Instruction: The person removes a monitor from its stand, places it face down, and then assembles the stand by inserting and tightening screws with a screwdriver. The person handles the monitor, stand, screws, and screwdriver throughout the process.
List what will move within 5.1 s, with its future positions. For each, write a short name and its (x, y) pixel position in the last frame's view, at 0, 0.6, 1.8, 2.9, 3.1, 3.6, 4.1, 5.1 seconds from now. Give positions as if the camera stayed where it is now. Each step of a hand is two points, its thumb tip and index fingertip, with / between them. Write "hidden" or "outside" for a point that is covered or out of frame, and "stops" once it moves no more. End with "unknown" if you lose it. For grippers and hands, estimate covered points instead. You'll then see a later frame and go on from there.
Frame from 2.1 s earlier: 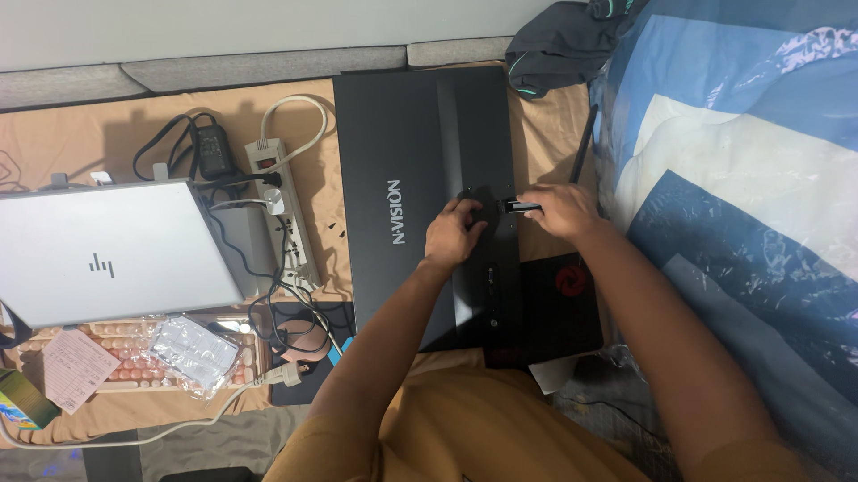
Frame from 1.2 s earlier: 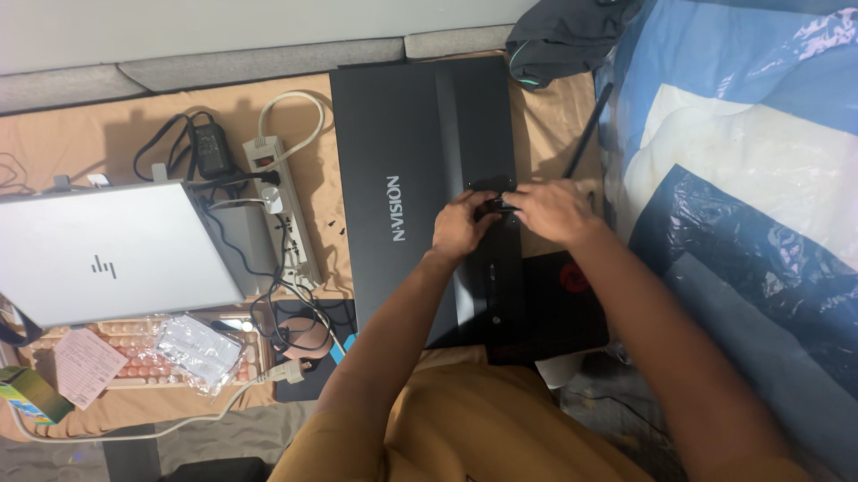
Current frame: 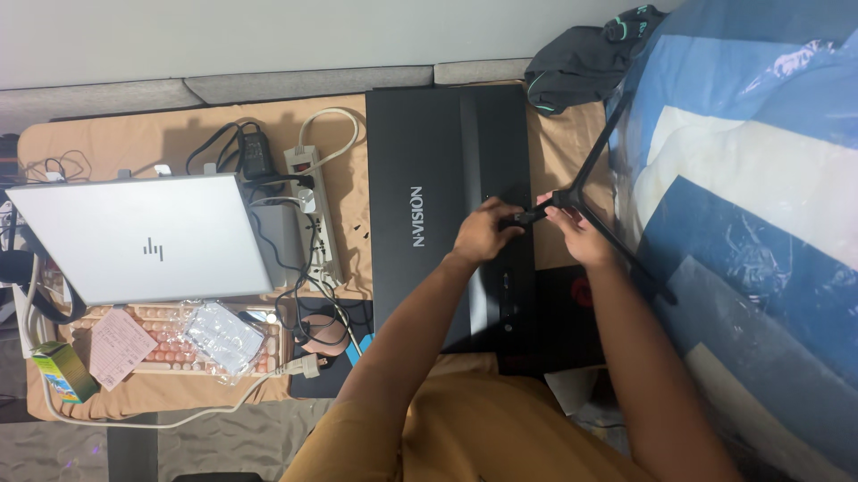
black V-shaped monitor stand: (568, 197) (569, 186) (564, 157) (577, 214) (583, 208) (583, 203) (581, 198) (576, 194)
left hand: (521, 232)/(520, 211) (498, 232)/(497, 212) (518, 223)/(507, 204) (496, 220)/(493, 213) (494, 225)/(491, 215) (500, 219)/(497, 214) (500, 220)/(498, 207) (504, 214)/(507, 200)
right hand: (548, 209)/(547, 197) (551, 196)/(551, 185) (549, 171)/(547, 162) (550, 212)/(554, 221) (561, 205)/(569, 216) (559, 202)/(569, 214) (557, 199)/(569, 205) (553, 191)/(569, 198)

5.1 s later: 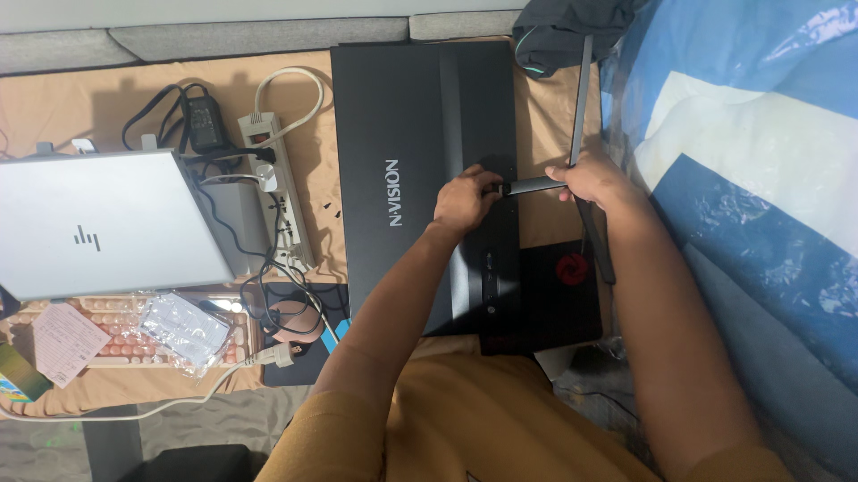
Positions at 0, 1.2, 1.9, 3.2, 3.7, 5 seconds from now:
black V-shaped monitor stand: (572, 174) (537, 168) (537, 170) (566, 180) (555, 171) (557, 168)
left hand: (496, 197)/(499, 182) (496, 199)/(499, 184) (496, 196)/(495, 185) (497, 198)/(501, 187) (495, 198)/(498, 187) (372, 312)/(368, 302)
right hand: (549, 170)/(565, 178) (523, 153)/(547, 184) (527, 169)/(539, 162) (550, 177)/(558, 174) (548, 163)/(564, 153) (544, 163)/(539, 164)

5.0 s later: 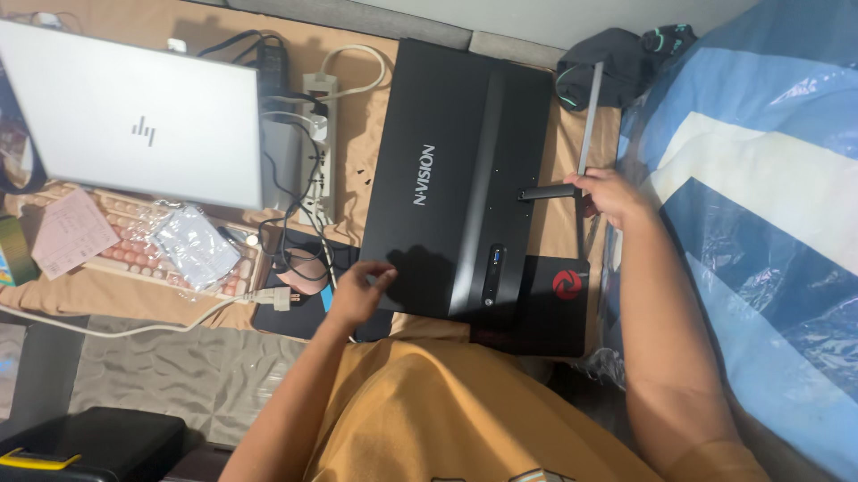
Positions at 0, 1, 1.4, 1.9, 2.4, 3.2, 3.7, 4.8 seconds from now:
black V-shaped monitor stand: (581, 186) (584, 379) (565, 393) (545, 355) (523, 292) (428, 258) (402, 307) (407, 307)
thin silver L-shaped screwdriver: hidden hidden hidden hidden (483, 320) (462, 316) (474, 462) (510, 347)
left hand: (394, 272)/(389, 265) (562, 262)/(609, 296) (533, 278)/(589, 308) (522, 276)/(556, 286) (451, 227)/(486, 238) (324, 221)/(372, 231) (365, 241)/(394, 265) (344, 261)/(386, 286)
right hand: (571, 178)/(565, 181) (561, 388)/(605, 375) (544, 406)/(590, 389) (539, 351)/(561, 332) (481, 360)/(480, 357) (468, 329)/(471, 317) outside/(466, 474) (517, 351)/(524, 346)

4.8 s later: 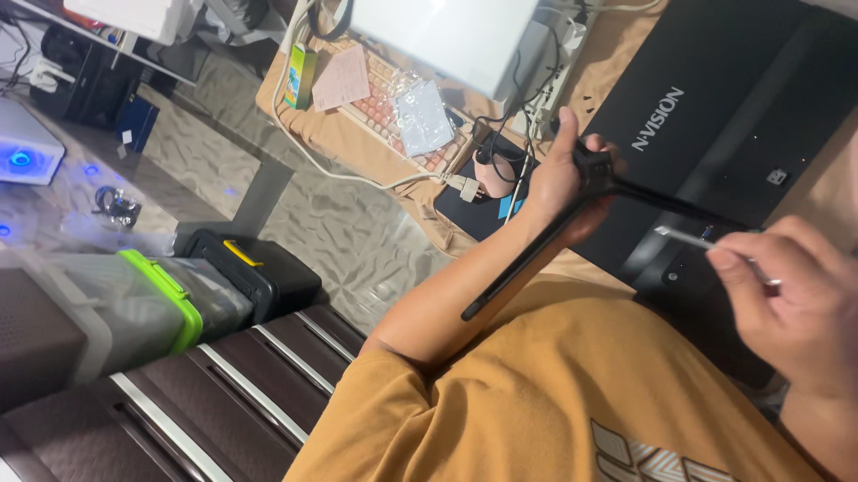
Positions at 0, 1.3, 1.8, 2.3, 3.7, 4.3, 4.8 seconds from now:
black V-shaped monitor stand: (597, 181) (593, 213) (605, 216) (615, 211) (620, 225) (612, 222) (602, 223)
thin silver L-shaped screwdriver: (711, 246) (638, 237) (662, 236) (688, 244) (674, 247) (649, 247) (645, 242)
left hand: (563, 108)/(589, 150) (591, 132)/(594, 191) (608, 131)/(604, 189) (610, 112)/(610, 180) (651, 172)/(640, 182) (624, 133)/(618, 185) (598, 142)/(606, 202)
right hand: (720, 250)/(728, 251) (634, 243)/(676, 261) (671, 233)/(705, 252) (703, 245)/(735, 277) (686, 244)/(693, 260) (657, 251)/(672, 284) (641, 248)/(683, 267)

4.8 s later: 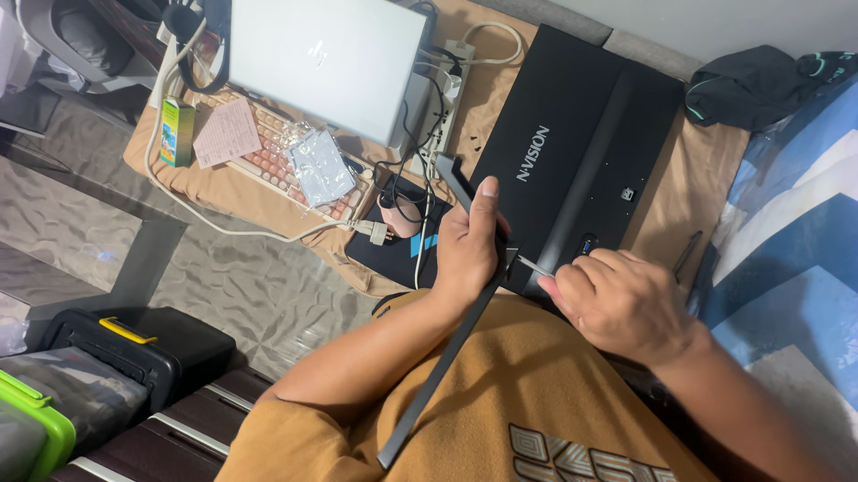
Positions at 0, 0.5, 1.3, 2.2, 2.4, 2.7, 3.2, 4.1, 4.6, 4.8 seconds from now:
black V-shaped monitor stand: (505, 257) (496, 246) (482, 234) (478, 237) (475, 233) (477, 239) (477, 239) (470, 249) (453, 246) (459, 249)
thin silver L-shaped screwdriver: (543, 272) (542, 256) (526, 243) (523, 245) (520, 242) (505, 242) (521, 241) (507, 250) (492, 253) (495, 250)
left hand: (488, 186)/(506, 236) (460, 178)/(493, 220) (436, 176)/(479, 222) (431, 181)/(476, 222) (424, 177)/(470, 215) (432, 178)/(473, 217) (434, 183)/(471, 219) (427, 193)/(463, 229) (411, 195)/(444, 229) (416, 196)/(451, 232)
right hand: (540, 278)/(577, 291) (562, 264)/(568, 274) (541, 247)/(526, 226) (519, 266)/(533, 229) (528, 265)/(521, 215) (539, 254)/(513, 227) (535, 253)/(507, 222) (520, 255)/(528, 252) (506, 266)/(508, 248) (505, 262)/(504, 237)

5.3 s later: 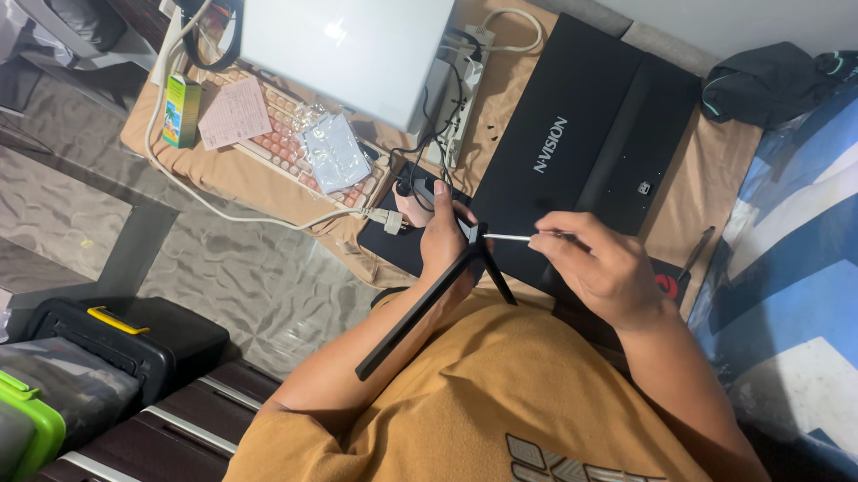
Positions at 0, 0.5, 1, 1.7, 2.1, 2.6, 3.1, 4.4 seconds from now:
black V-shaped monitor stand: (476, 237) (475, 240) (477, 237) (490, 223) (504, 218) (504, 223) stops
thin silver L-shaped screwdriver: (517, 237) (516, 240) (521, 238) (525, 223) (534, 208) (535, 212) (536, 229) (537, 236)
left hand: (434, 185)/(469, 220) (434, 188)/(468, 222) (439, 184)/(473, 219) (458, 175)/(487, 215) (482, 171)/(501, 203) (487, 175)/(504, 207) (479, 178)/(501, 212) (477, 172)/(491, 206)
right hand: (540, 243)/(538, 234) (537, 251)/(517, 222) (531, 245)/(553, 237) (536, 226)/(538, 225) (548, 214)/(536, 204) (551, 215)/(544, 210) (523, 225)/(542, 226) (550, 241)/(551, 234)

